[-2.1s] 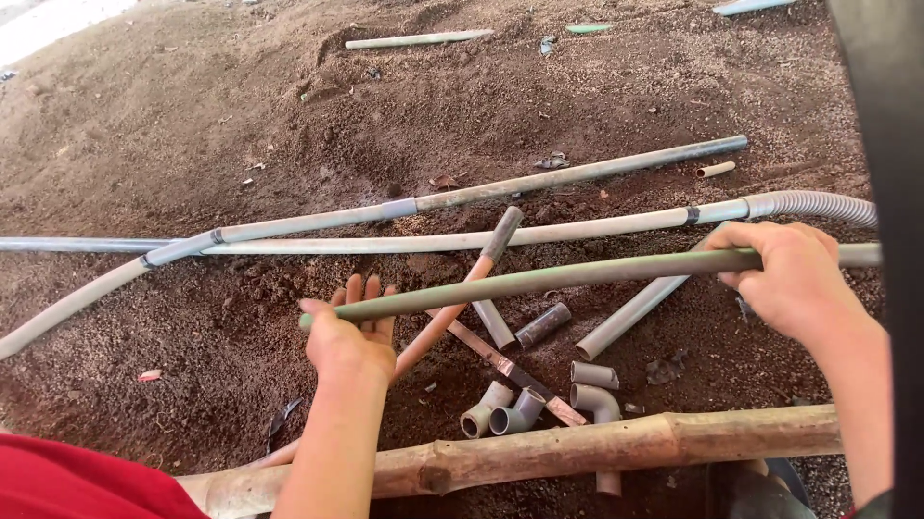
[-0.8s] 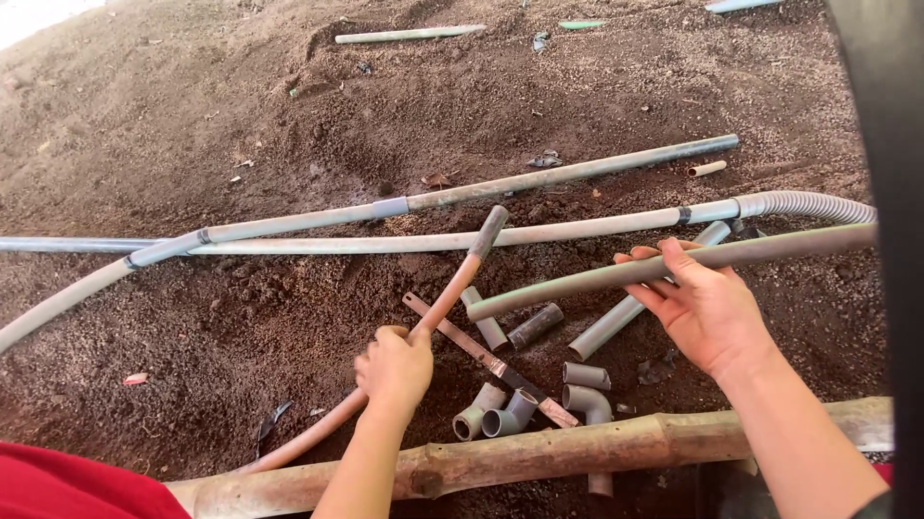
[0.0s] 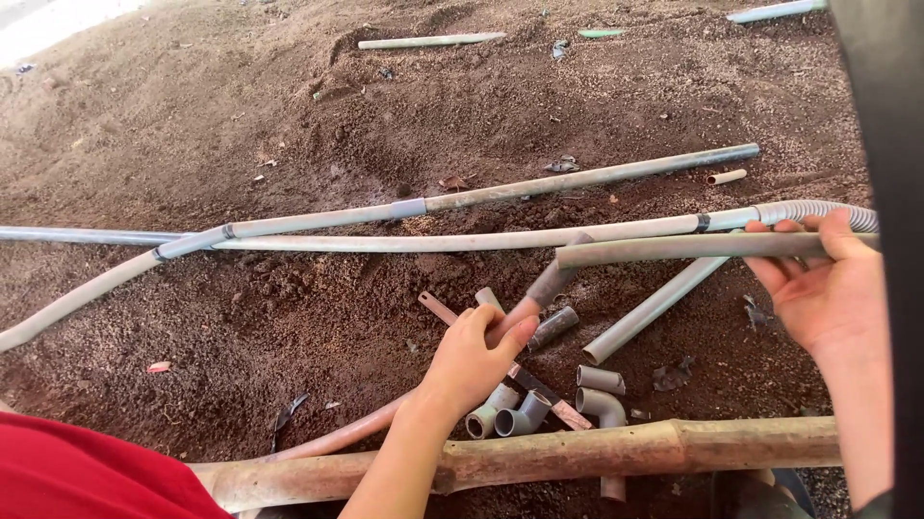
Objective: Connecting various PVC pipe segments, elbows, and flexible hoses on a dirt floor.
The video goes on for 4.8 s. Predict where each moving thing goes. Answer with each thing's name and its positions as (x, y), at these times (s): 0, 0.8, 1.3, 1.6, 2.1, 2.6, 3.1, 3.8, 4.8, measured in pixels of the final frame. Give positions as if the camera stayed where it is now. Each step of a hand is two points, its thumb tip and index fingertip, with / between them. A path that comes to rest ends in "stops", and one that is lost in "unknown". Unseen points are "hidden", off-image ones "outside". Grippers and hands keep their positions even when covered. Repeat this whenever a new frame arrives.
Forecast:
green pipe: (765, 245) (776, 237) (780, 247) (784, 254) (789, 266) (794, 263) (796, 266) (805, 301) (803, 319)
pink hose with dark coupling: (296, 454) (288, 459) (288, 458) (288, 460) (261, 467) (261, 461) (263, 464) (231, 453) (217, 456)
left hand: (532, 324)/(504, 336) (531, 321)/(530, 300) (568, 337)/(553, 330) (567, 342)/(556, 336) (588, 386)/(584, 368) (590, 394)/(585, 380) (594, 383)/(586, 386) (607, 395)/(589, 386) (563, 345)/(568, 347)
right hand: (837, 207)/(804, 219) (867, 220)/(859, 227) unknown

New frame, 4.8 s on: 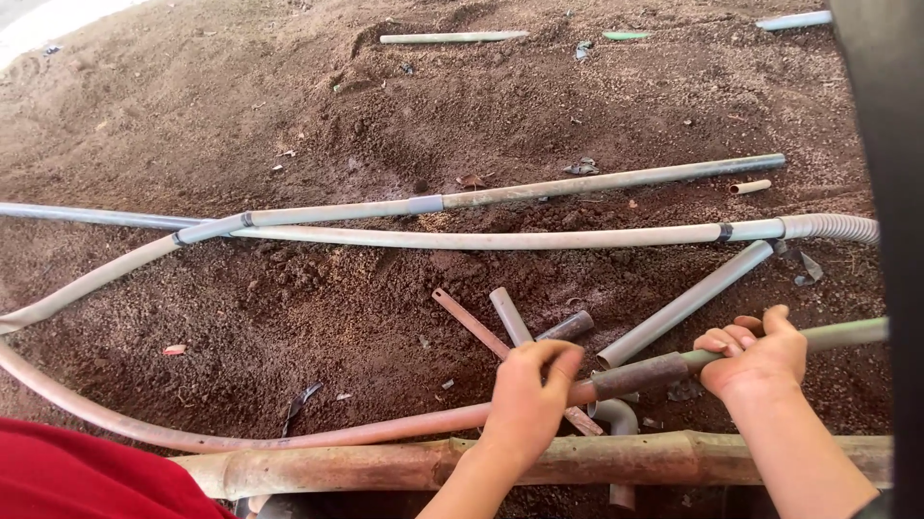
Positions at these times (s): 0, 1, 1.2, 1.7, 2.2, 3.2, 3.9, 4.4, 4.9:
green pipe: (823, 337) (779, 308) (826, 288) (889, 201) (838, 118) (766, 148) stops
pink hose with dark coupling: (231, 445) (232, 432) (256, 395) (267, 365) (272, 273) (299, 308) stops
left hand: (578, 352)/(581, 354) (327, 462)/(318, 441) (334, 452)/(367, 429) (383, 386)/(417, 362) (450, 229)/(442, 221) (487, 351)/(506, 338) (533, 429)/(540, 461) (515, 393)/(486, 403) (522, 410)/(504, 394)
right hand: (779, 306)/(752, 325) (803, 269)/(780, 278) (818, 251)/(808, 252) (829, 212)/(817, 197) (688, 308)/(666, 309) (648, 421)/(635, 475) (613, 506)/(614, 506) (567, 434)/(549, 440) (597, 461)/(593, 465)

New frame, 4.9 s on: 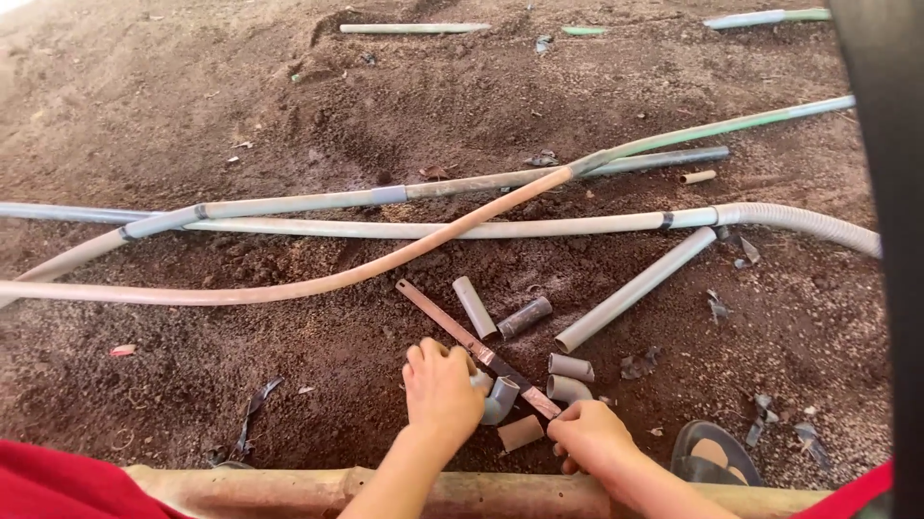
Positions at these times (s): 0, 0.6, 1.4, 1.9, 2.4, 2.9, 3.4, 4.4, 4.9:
green pipe: (739, 124) (739, 124) (739, 124) (739, 124) (739, 124) (739, 124) (739, 124) (765, 119) (758, 123)
gray elbow with pipe stub: (575, 392) (575, 392) (575, 392) (575, 392) (579, 399) (553, 375) (518, 311) (338, 283) (323, 263)
blue-gray elbow: (498, 402) (498, 402) (498, 402) (498, 402) (504, 413) (464, 351) (462, 367) (454, 371) (454, 371)
left hand: (486, 390)/(469, 375) (143, 271)/(119, 281) (357, 332)/(335, 328) (494, 438)/(471, 423) (482, 409)/(486, 416) (437, 357)/(441, 357) (450, 343)/(434, 349) (320, 253)/(337, 282) (309, 227)/(302, 264)
right hand: (557, 435)/(554, 438) (530, 398)/(526, 417) (555, 416)/(595, 396) (512, 406)/(508, 394) (579, 409)/(612, 402) (547, 387)/(553, 410) (526, 330)/(508, 348) (528, 385)/(516, 388) (527, 384)/(510, 383)

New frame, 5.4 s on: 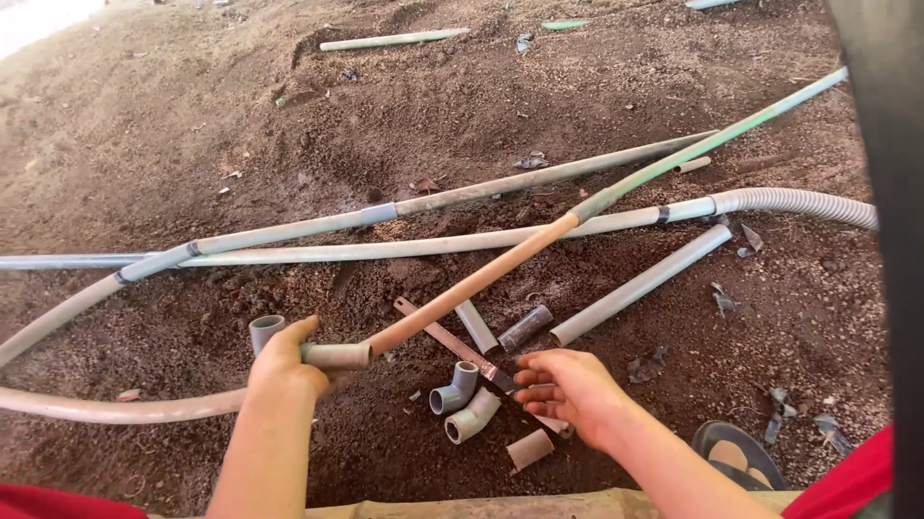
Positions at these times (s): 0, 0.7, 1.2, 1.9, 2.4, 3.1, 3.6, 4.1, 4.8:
green pipe: (739, 128) (708, 146) (667, 145) (670, 147) (670, 147) (656, 161) (671, 189) (721, 176) (733, 234)
pink hose with dark coupling: (217, 405) (144, 425) (169, 478) (222, 458) (222, 458) (227, 503) outside (197, 418) (146, 409)
gray elbow with pipe stub: (300, 352) (194, 363) (389, 332) (643, 332) (616, 355) (594, 358) stops
blue-gray elbow: (456, 391) (456, 391) (456, 391) (457, 391) (504, 414) (523, 433) stops
beige angled elbow: (474, 417) (474, 417) (474, 417) (474, 417) (492, 450) stops
left hand: (313, 320)/(297, 342) (244, 309)/(245, 351) (409, 283)/(400, 320) (446, 390)/(425, 396) (477, 403)/(469, 390) (408, 416)/(417, 390) (390, 439)/(402, 421) (386, 352)/(400, 333) (344, 341)/(345, 325)
right hand: (532, 365)/(517, 364) (512, 366)/(500, 371) (479, 382)/(467, 386) (627, 341)/(618, 358) (581, 375)/(558, 375) (563, 370)/(547, 371) (533, 293)/(523, 295) (540, 259)/(549, 241) (675, 219)/(673, 231)

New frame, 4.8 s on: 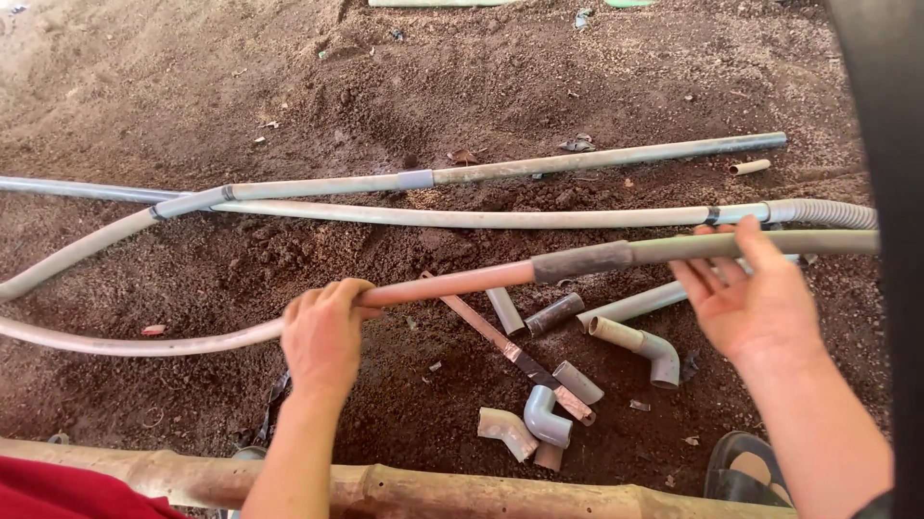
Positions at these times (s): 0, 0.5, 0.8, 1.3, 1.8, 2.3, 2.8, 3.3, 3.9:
green pipe: (794, 242) (764, 260) (764, 232) (770, 205) (737, 235) (677, 290) (660, 255) (665, 227) (662, 250)
pink hose with dark coupling: (180, 347) (191, 397) (188, 396) (181, 400) (122, 386) (53, 438) (17, 451) outside (44, 447)
left hand: (370, 305)/(372, 289) (505, 328)/(502, 311) (487, 313)/(494, 292) (338, 326)/(338, 344) (218, 317)/(219, 345) (260, 338)/(263, 349) (294, 319)/(320, 319) (287, 286)/(318, 294) (298, 302)/(323, 304)
right hand: (741, 218)/(736, 230) (689, 244)/(682, 256) (683, 223)/(682, 232) (714, 207)/(700, 214) (645, 238)/(635, 233) (555, 284)/(547, 285) (665, 236)/(652, 243) (712, 203)/(706, 209) (698, 230)/(687, 239)

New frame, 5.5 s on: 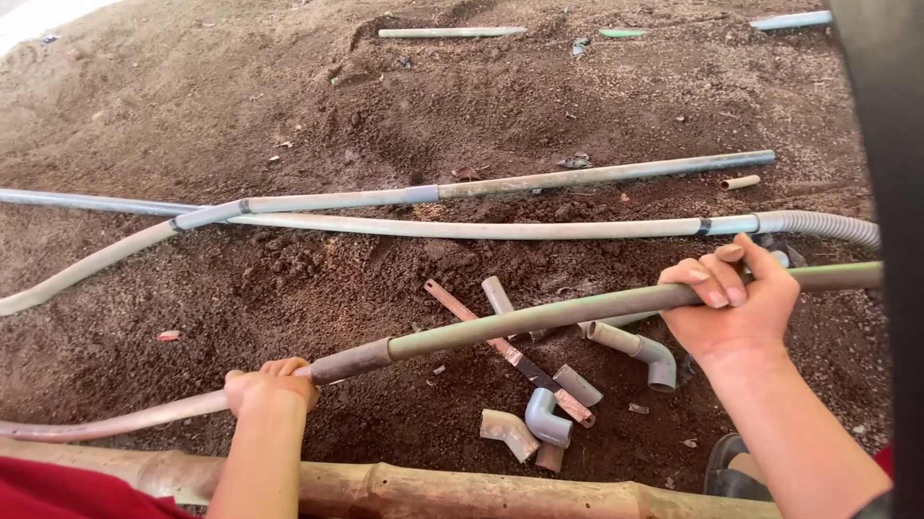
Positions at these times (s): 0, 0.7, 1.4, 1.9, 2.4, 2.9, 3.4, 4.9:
green pipe: (657, 297) (659, 338) (671, 297) (657, 295) (666, 302) (660, 324) (671, 284) (631, 218)
pink hose with dark coupling: (72, 432) (96, 423) (109, 429) (92, 427) (112, 424) (112, 423) (120, 434) (86, 431)
left hand: (236, 374)/(255, 383) (231, 379)/(257, 387) (333, 340)/(343, 345) (322, 357)/(320, 357) (337, 384)/(327, 381) (335, 357)/(329, 365) (363, 348)/(359, 353) (366, 289)/(366, 294)
right hand: (730, 238)/(742, 255) (722, 319)/(728, 308) (771, 269)/(739, 265) (748, 234)/(736, 245) (747, 246)/(766, 285) (742, 290)/(753, 304) (627, 269)/(623, 294) (558, 335)/(541, 348)

